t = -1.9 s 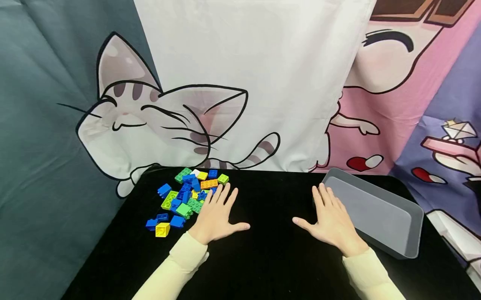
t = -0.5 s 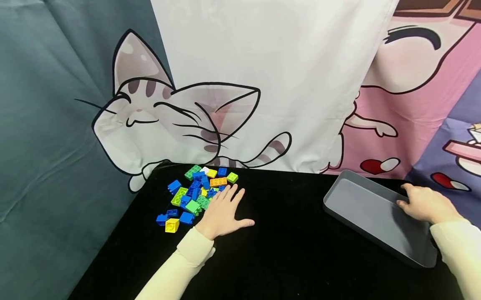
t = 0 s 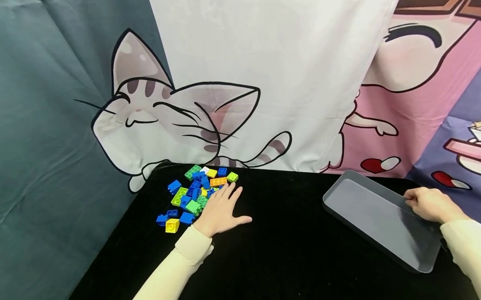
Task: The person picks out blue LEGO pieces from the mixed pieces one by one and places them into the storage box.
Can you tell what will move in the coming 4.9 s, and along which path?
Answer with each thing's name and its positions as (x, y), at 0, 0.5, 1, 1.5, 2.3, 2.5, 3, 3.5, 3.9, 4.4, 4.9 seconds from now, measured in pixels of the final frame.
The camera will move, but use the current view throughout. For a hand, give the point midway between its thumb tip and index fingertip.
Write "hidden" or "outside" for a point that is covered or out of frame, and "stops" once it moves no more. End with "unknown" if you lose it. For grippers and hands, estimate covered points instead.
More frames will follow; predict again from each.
gray plastic tray: (382, 220) (372, 228) (326, 229) (289, 228) (280, 227) stops
blue square brick: hidden (226, 199) (227, 201) (228, 199) (263, 218) (270, 227) (277, 236) stops
left hand: (245, 203) (231, 193) (227, 202) (228, 200) (266, 220) (272, 229) (279, 235) (262, 212) (243, 195) (228, 188) (226, 189)
right hand: (409, 204) (404, 220) (358, 237) (320, 237) (307, 223) stops

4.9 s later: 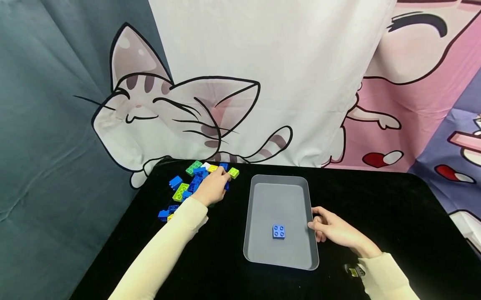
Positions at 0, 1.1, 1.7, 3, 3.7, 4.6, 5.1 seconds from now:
blue square brick: (226, 186) (255, 211) (262, 229) (266, 236) stops
left hand: (227, 185) (258, 210) (267, 230) (275, 236) (256, 212) (200, 184) (199, 186)

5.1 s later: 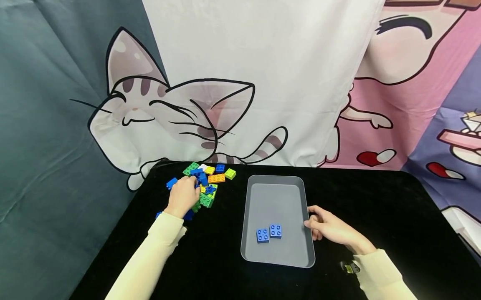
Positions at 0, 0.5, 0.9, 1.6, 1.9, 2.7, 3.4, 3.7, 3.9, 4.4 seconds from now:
narrow blue brick: (192, 188) (202, 182) (230, 191) (259, 212) (260, 217) (257, 221) stops
left hand: (196, 187) (204, 181) (230, 190) (261, 212) (264, 215) (255, 203) (222, 189) (217, 187) stops

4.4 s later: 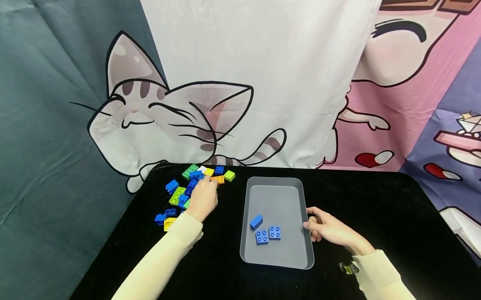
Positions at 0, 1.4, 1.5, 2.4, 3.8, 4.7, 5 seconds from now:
blue star-shaped piece: (211, 191) (257, 201) (258, 203) (260, 208) stops
left hand: (216, 188) (261, 203) (262, 204) (263, 198) (209, 181) (204, 181) (210, 179)

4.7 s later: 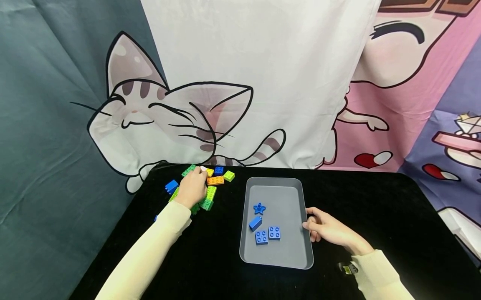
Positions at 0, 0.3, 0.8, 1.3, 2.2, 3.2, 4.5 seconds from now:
small blue block: (204, 181) (210, 179) (238, 191) (252, 201) (274, 220) stops
left hand: (204, 181) (210, 179) (236, 191) (254, 200) (278, 218) (237, 212) (185, 215)

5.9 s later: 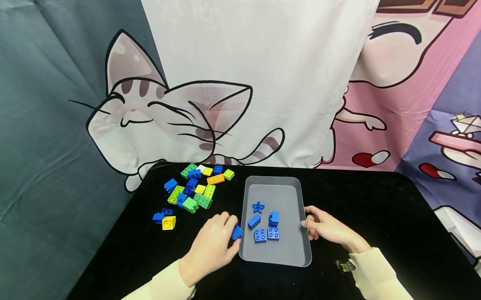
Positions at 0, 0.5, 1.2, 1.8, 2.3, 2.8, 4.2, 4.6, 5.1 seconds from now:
tall blue brick: (237, 232) (250, 243) (253, 250) stops
blue square brick: (218, 169) (218, 169) (218, 169) (218, 169) hidden hidden (218, 166) (232, 165) (253, 181)
left hand: (238, 233) (251, 244) (261, 239) (243, 200) (233, 178) (224, 169) (221, 164) (232, 163) (254, 178)

